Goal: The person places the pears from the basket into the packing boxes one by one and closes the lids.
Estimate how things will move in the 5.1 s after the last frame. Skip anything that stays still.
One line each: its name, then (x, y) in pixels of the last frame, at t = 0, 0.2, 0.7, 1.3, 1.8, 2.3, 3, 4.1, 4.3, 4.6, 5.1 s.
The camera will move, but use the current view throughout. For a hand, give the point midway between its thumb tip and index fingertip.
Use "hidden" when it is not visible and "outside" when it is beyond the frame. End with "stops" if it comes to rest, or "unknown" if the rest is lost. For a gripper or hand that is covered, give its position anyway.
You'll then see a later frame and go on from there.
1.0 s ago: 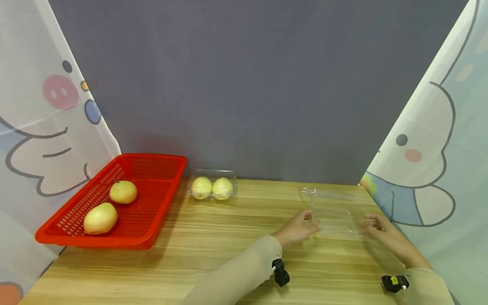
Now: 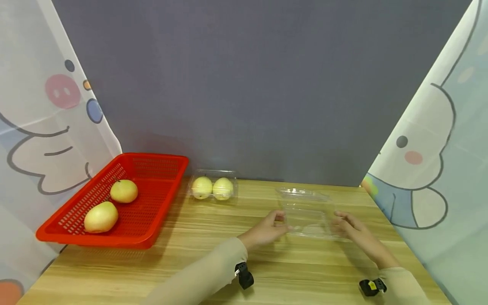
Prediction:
clear plastic clamshell box: (307, 213) (300, 214) (290, 214) (277, 216) (270, 221) (265, 222) stops
left hand: (290, 224) (284, 224) (270, 225) (254, 230) (247, 237) (240, 238) (241, 239) (237, 231) (235, 225) (229, 211) (215, 189)
right hand: (342, 220) (336, 219) (322, 219) (308, 225) (301, 232) (295, 235) (295, 230) stops

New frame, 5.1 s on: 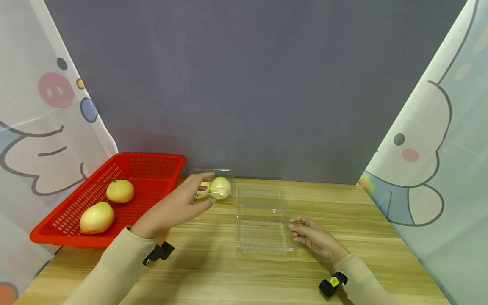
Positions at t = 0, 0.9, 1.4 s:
left hand: (212, 189) (154, 174) (128, 167)

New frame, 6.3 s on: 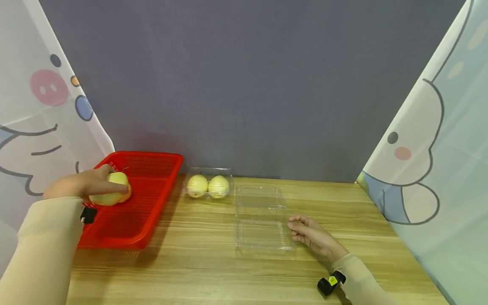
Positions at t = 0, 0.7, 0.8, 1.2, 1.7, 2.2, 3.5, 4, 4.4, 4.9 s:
yellow pear: (109, 189) (122, 188) (123, 188) (139, 190) (161, 193) (180, 201) (232, 212) (254, 219) (263, 221) (270, 226)
left hand: (111, 187) (124, 187) (126, 186) (143, 188) (166, 193) (185, 201) (239, 210) (261, 217) (271, 218) (280, 225)

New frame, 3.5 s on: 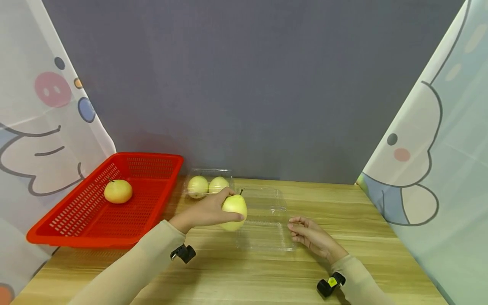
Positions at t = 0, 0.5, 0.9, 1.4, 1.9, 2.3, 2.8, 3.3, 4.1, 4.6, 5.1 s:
yellow pear: (233, 213) (254, 220) (263, 222) (270, 227) (275, 232) stops
left hand: (239, 211) (261, 217) (271, 219) (280, 226) (284, 234) (284, 236) (285, 233) (282, 232) (272, 220) (262, 210) (248, 197)

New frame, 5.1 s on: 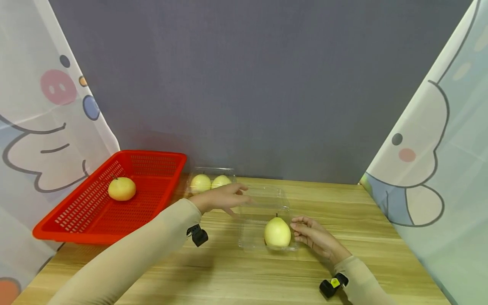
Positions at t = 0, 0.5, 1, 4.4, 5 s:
left hand: (251, 196) (224, 187) (190, 177) (118, 188) (121, 194)

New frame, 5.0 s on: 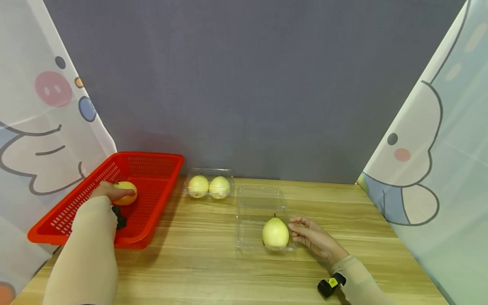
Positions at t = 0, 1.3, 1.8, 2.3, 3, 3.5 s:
yellow pear: (124, 193) (125, 181) (128, 173) (130, 169) (141, 161) (155, 158)
left hand: (118, 196) (119, 180) (124, 172) (126, 168) (136, 156) (148, 151)

